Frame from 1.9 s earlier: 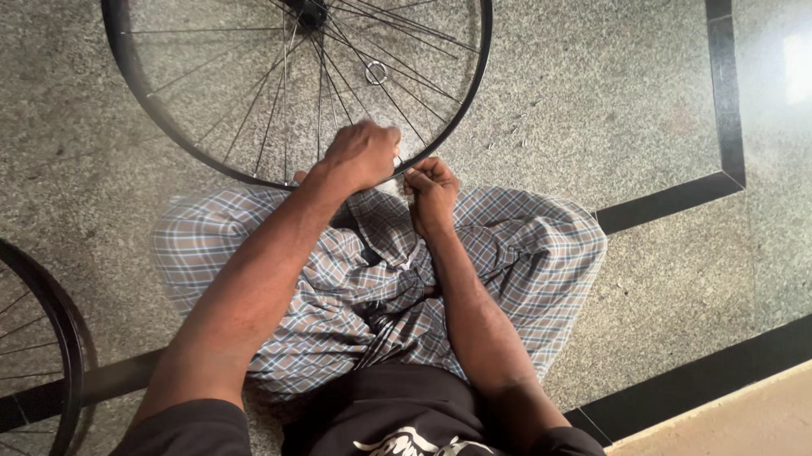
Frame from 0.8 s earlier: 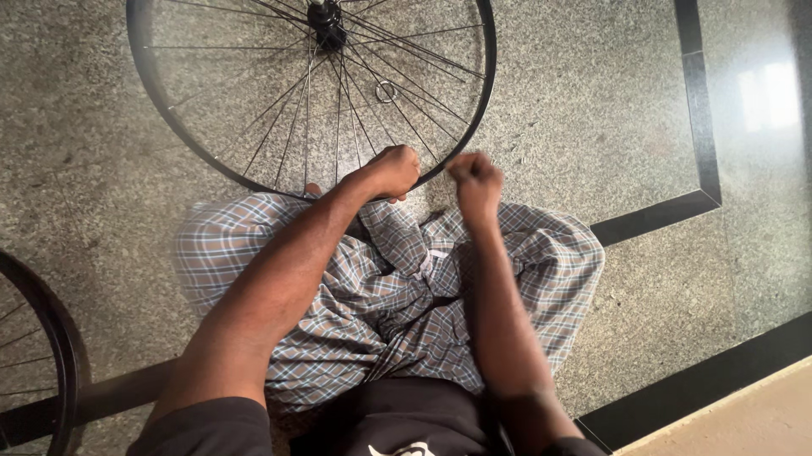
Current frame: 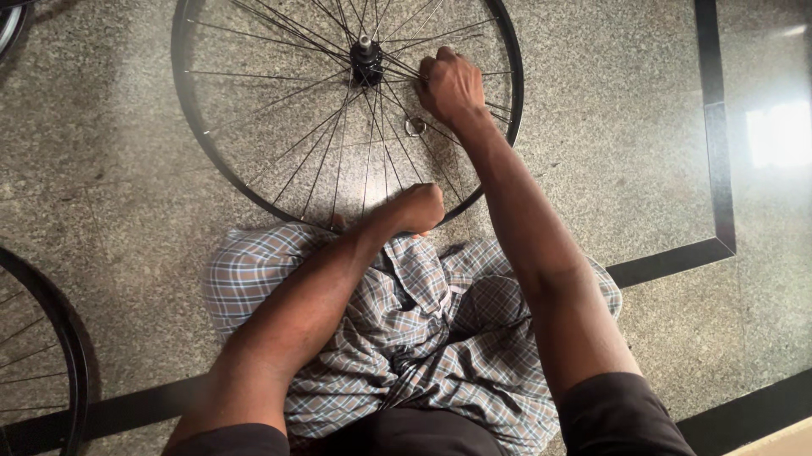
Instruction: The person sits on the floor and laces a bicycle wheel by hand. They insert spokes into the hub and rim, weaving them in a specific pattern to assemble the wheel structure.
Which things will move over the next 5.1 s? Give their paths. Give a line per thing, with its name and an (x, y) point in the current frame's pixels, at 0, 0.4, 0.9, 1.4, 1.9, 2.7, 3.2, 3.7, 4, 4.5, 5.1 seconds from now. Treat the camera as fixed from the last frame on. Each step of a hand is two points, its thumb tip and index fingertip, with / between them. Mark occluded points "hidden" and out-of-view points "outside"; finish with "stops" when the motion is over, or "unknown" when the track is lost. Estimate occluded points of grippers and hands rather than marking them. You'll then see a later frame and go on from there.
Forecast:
left hand: (432, 212)/(429, 221) (432, 212)/(428, 219) (435, 218)/(431, 227) (443, 211)/(435, 212) (439, 197)/(434, 200) (446, 202)/(433, 210) (441, 196)/(427, 201) (432, 178)/(428, 184) (435, 200)/(423, 204) (437, 204)/(426, 209) (428, 206)/(409, 209)
right hand: (418, 83)/(426, 77) (422, 77)/(434, 75) (453, 64)/(472, 56) (474, 235)/(475, 227) (443, 219)/(448, 220) (443, 218)/(446, 221) (440, 219)/(442, 219) (442, 216)/(444, 218) (438, 218)/(440, 219) (434, 221)/(435, 219) (427, 229)/(428, 231)

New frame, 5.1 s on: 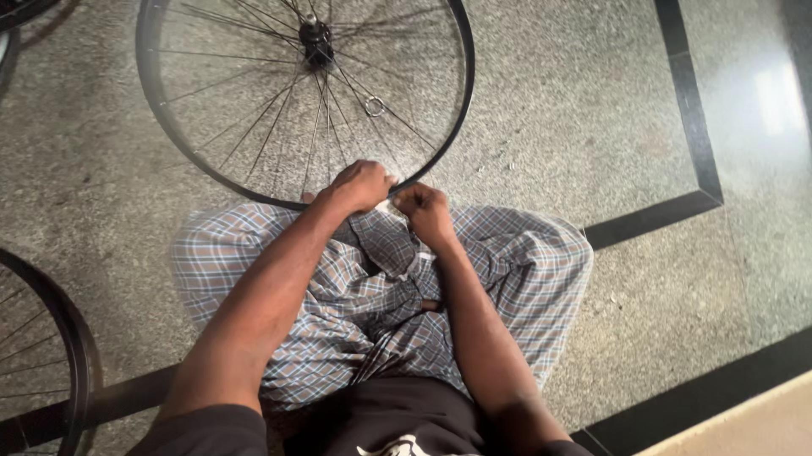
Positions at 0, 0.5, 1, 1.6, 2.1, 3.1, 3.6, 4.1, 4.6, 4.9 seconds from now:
black spoked bicycle wheel: (315, 49) (311, 50) (307, 50) (296, 43) (309, 48) (311, 41) stops
left hand: (397, 179)/(380, 184) (375, 114)/(358, 112) (378, 103)/(375, 101) (379, 127)/(371, 119) (395, 161)/(388, 153) (409, 140)/(400, 135) stops
right hand: (398, 202)/(399, 203) (430, 77)/(429, 57) (401, 124)/(405, 128) (434, 178)/(430, 170) (428, 175)/(424, 168) (424, 179)/(422, 173) (418, 171)/(421, 164) (414, 169)/(423, 167) stops

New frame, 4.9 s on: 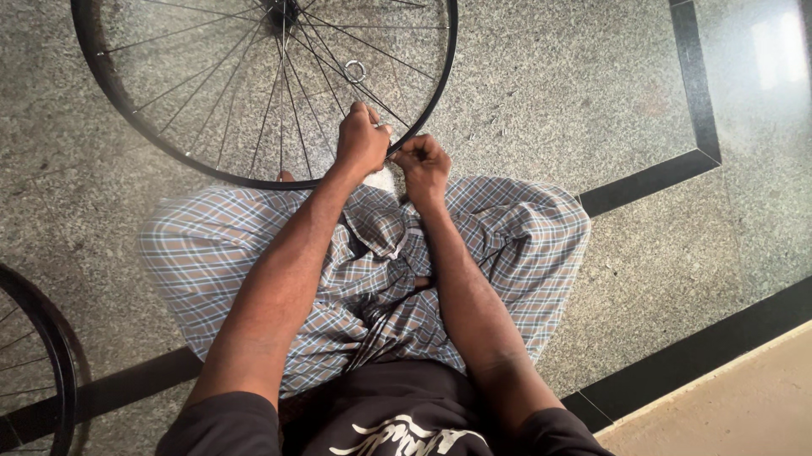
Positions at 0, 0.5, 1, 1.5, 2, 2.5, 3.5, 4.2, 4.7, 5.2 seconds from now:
black spoked bicycle wheel: (279, 19) (275, 16) (273, 18) (275, 11) (271, 13) (275, 15) (304, 29) (309, 27) (287, 11) (294, 15)
left hand: (389, 125)/(375, 120) (391, 142)/(387, 145) (392, 140)/(378, 151) (396, 142)/(384, 151) (395, 149)/(390, 153) (397, 141)/(384, 150) (358, 181)/(344, 192) (375, 188)/(356, 192) (364, 154)/(359, 151) (395, 144)/(390, 139)
right hand: (395, 154)/(407, 151) (396, 161)/(400, 156) (397, 160)/(399, 160) (396, 164)/(399, 163) (397, 162)/(400, 159) (396, 163)/(398, 160) (466, 143)/(514, 136) (507, 91)/(523, 70) (474, 138)/(474, 121) (477, 123)/(482, 119)

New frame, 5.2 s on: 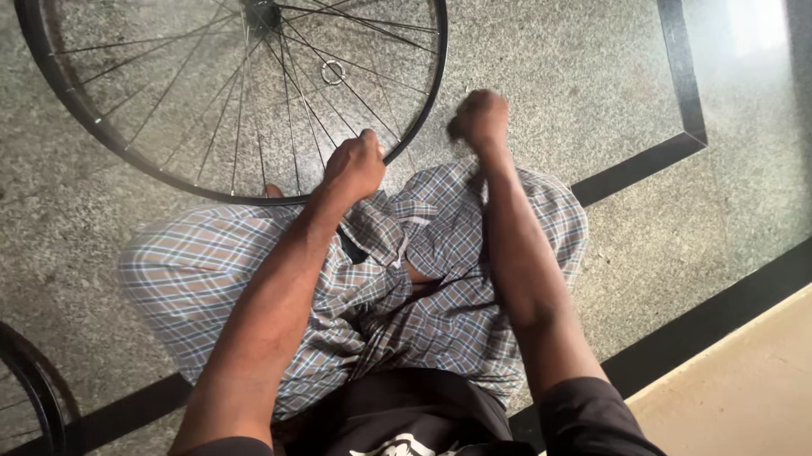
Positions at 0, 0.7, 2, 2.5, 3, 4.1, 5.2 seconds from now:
black spoked bicycle wheel: (256, 20) (248, 24) (265, 13) (267, 20) (248, 16) (247, 20) (234, 21)
left hand: (375, 147)/(369, 142) (378, 135)/(380, 142) (385, 151)/(387, 163) (383, 155)/(387, 165) (377, 156)/(380, 164) (378, 152)/(378, 158) (381, 157)/(374, 155)
right hand: (456, 119)/(461, 114) (464, 123)/(464, 122) (407, 172)/(406, 161) (403, 169)/(411, 165) (389, 173)/(397, 168) (385, 169)/(387, 168) (379, 169)/(382, 171)

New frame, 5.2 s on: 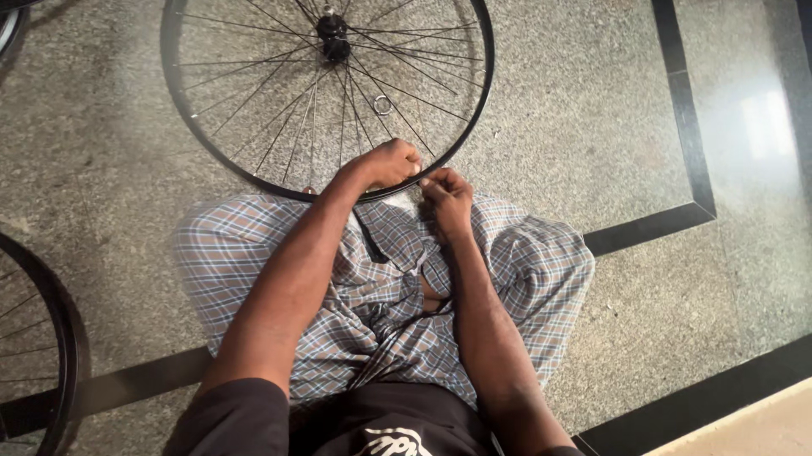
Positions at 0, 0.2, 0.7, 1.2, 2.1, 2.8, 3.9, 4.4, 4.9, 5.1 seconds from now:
left hand: (428, 172)/(421, 171) (423, 153)/(412, 168) (417, 170)/(405, 180) (351, 183)/(350, 179) (381, 93)/(381, 90) (407, 159)/(399, 157) (418, 149)/(408, 148) (418, 160)/(410, 165) (423, 168)/(410, 175) (424, 159)/(410, 167)
right hand: (425, 181)/(428, 183) (427, 183)/(428, 184) (419, 190)/(420, 192) (444, 156)/(444, 152) (483, 153)/(482, 147) (428, 178)/(430, 177) (419, 171)/(429, 169) (419, 179)/(427, 176) stops

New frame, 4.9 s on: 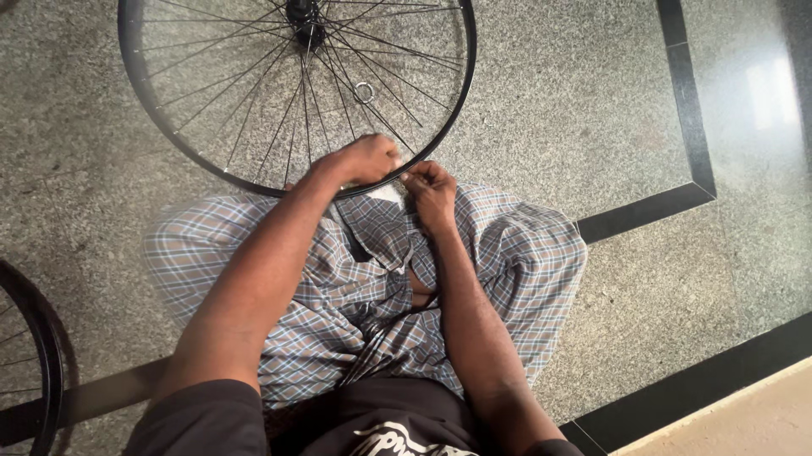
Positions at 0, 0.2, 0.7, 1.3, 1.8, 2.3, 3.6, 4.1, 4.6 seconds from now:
black spoked bicycle wheel: (304, 29) (307, 33) (310, 38) (312, 39) (311, 45) (314, 47) (316, 40) (315, 33) (318, 34)
left hand: (403, 167)/(391, 173) (404, 157)/(390, 165) (403, 168)/(394, 174) (389, 176)/(379, 191) (360, 193)/(350, 204) (368, 189)/(353, 200) (383, 162)/(380, 165) (410, 159)/(405, 165) (417, 155)/(413, 163)
right hand: (404, 179)/(409, 176) (401, 182)/(408, 179) (406, 182)/(409, 182) (449, 172)/(443, 164) (449, 176)/(452, 164) (442, 168)/(448, 166) (429, 169)/(428, 165) (425, 174)/(425, 168) (416, 180)/(418, 176)

